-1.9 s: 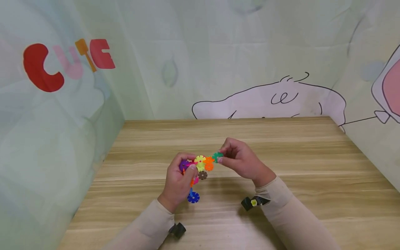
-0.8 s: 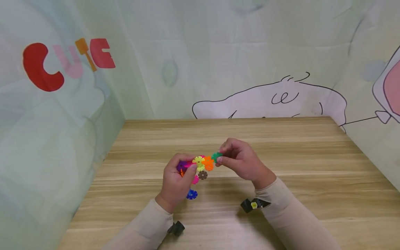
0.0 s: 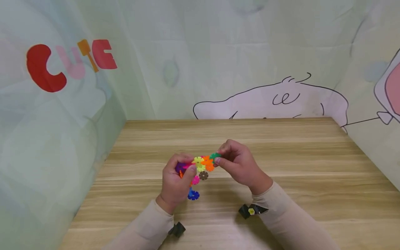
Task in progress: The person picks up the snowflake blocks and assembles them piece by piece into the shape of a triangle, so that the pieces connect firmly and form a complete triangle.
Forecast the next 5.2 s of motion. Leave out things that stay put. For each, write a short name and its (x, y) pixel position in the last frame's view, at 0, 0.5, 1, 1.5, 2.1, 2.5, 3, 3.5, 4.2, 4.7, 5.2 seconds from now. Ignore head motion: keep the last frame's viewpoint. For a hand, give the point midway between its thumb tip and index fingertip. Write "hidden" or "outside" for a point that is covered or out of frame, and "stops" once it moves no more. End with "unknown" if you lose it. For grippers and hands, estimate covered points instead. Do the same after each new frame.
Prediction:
multicolored snowflake block chain: (188, 165) (187, 162) (187, 162) (189, 163) (188, 163) (187, 161) (188, 161) (189, 162) (191, 163) (192, 160) (195, 161)
orange snowflake block: (210, 167) (210, 167) (210, 167) (213, 170) (222, 179) (221, 166) (225, 151) (224, 153) (225, 154) (224, 150) (229, 156)
left hand: (186, 164) (186, 158) (185, 157) (187, 158) (186, 158) (185, 157) (185, 156) (186, 159) (190, 161) (188, 156) (188, 154)
right hand: (209, 158) (208, 152) (206, 163) (208, 174) (215, 179) (211, 166) (216, 151) (214, 153) (214, 154) (213, 149) (206, 159)

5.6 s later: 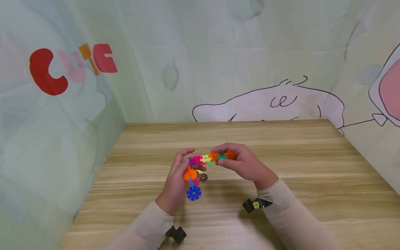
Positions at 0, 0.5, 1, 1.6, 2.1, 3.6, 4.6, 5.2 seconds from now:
multicolored snowflake block chain: (197, 161) (195, 163) (190, 171) (190, 177) (191, 179) (193, 183) (193, 187) (194, 189)
teal snowflake block: (223, 157) (219, 162) (215, 168) (215, 178) (214, 184) (216, 190) (216, 197) (216, 200)
orange snowflake block: (231, 155) hidden hidden (223, 177) (223, 186) (225, 194) (225, 201) (223, 204)
brown snowflake block: (203, 178) (203, 178) (203, 178) hidden hidden (217, 183) (209, 154) (207, 157)
left hand: (184, 152) (179, 152) (173, 148) (180, 149) (183, 151) (183, 149) (187, 153) (190, 157)
right hand: (206, 156) (205, 157) (201, 162) (200, 172) (200, 169) (212, 183) (201, 155) (200, 158)

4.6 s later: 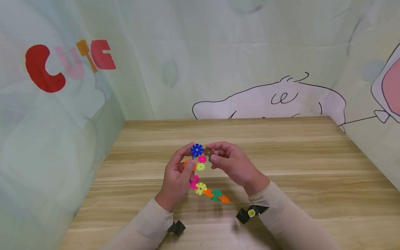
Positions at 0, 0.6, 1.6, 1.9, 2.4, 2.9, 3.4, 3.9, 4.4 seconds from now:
brown snowflake block: (209, 152) (207, 155) (206, 153) (205, 153) (203, 152) (200, 149) (201, 149) stops
pink snowflake block: (195, 178) (195, 178) (209, 177) (212, 177) (218, 178) (219, 178) (212, 154) stops
right hand: (201, 152) (199, 156) (192, 170) (203, 169) (212, 178) (214, 177) (204, 153) stops

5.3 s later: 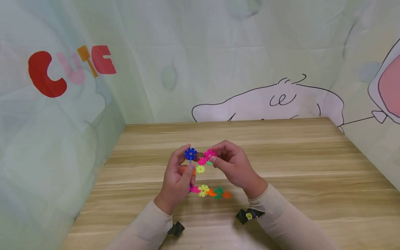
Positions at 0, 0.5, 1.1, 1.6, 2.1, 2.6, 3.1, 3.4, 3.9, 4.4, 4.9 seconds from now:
orange snowflake block: (227, 195) (228, 198) (228, 198) (228, 197) (225, 190) (226, 191) (223, 189) (224, 190) (225, 190) (226, 189) (225, 186)
brown snowflake block: (200, 155) (200, 157) (199, 158) (199, 157) (197, 161) (196, 162) (191, 157) (192, 158) (193, 159) (191, 158) (190, 157)
pink snowflake block: (210, 155) (209, 157) (209, 159) (209, 158) (206, 161) (205, 162) (199, 158) (201, 159) (201, 160) (201, 159) (198, 157)
light green snowflake block: (210, 163) (210, 163) (210, 163) (210, 163) (210, 163) (210, 163) (210, 163) (211, 162) (217, 171) (222, 175) (218, 162)
right hand: (202, 154) (202, 158) (202, 159) (203, 159) (199, 162) (198, 164) (201, 159) (203, 163) (210, 172) (214, 176) (207, 164)

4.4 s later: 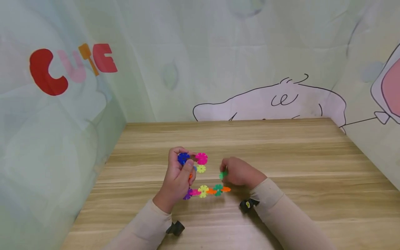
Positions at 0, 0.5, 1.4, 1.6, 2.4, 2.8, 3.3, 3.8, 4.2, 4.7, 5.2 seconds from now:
light green snowflake block: (223, 175) (219, 162) (212, 158) (211, 159) (210, 160) (209, 157) stops
yellow snowflake block: (201, 169) (201, 169) (201, 169) (201, 169) (201, 169) (201, 169) (204, 169) (221, 174) (225, 177) (219, 157) (218, 154)
right hand: (215, 176) (208, 164) (203, 157) (202, 158) (201, 158) (201, 156) (202, 165) (213, 170) (217, 177) (211, 156) (210, 152)

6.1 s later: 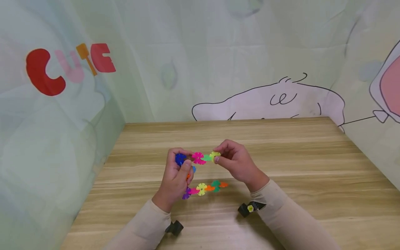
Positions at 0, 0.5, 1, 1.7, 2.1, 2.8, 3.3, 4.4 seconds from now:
light green snowflake block: (207, 158) (207, 157) (207, 155) (203, 153) (204, 153) (203, 152) stops
yellow snowflake block: (215, 156) (215, 156) (214, 152) (211, 152) stops
pink snowflake block: (202, 162) (202, 162) (202, 162) (202, 162) (202, 162) (202, 162) (217, 168) (221, 151)
left hand: (182, 155) (182, 157) (181, 154) (178, 152) stops
right hand: (207, 155) (207, 155) (207, 150) (197, 161) (198, 163) (197, 161) (211, 167) (212, 150)

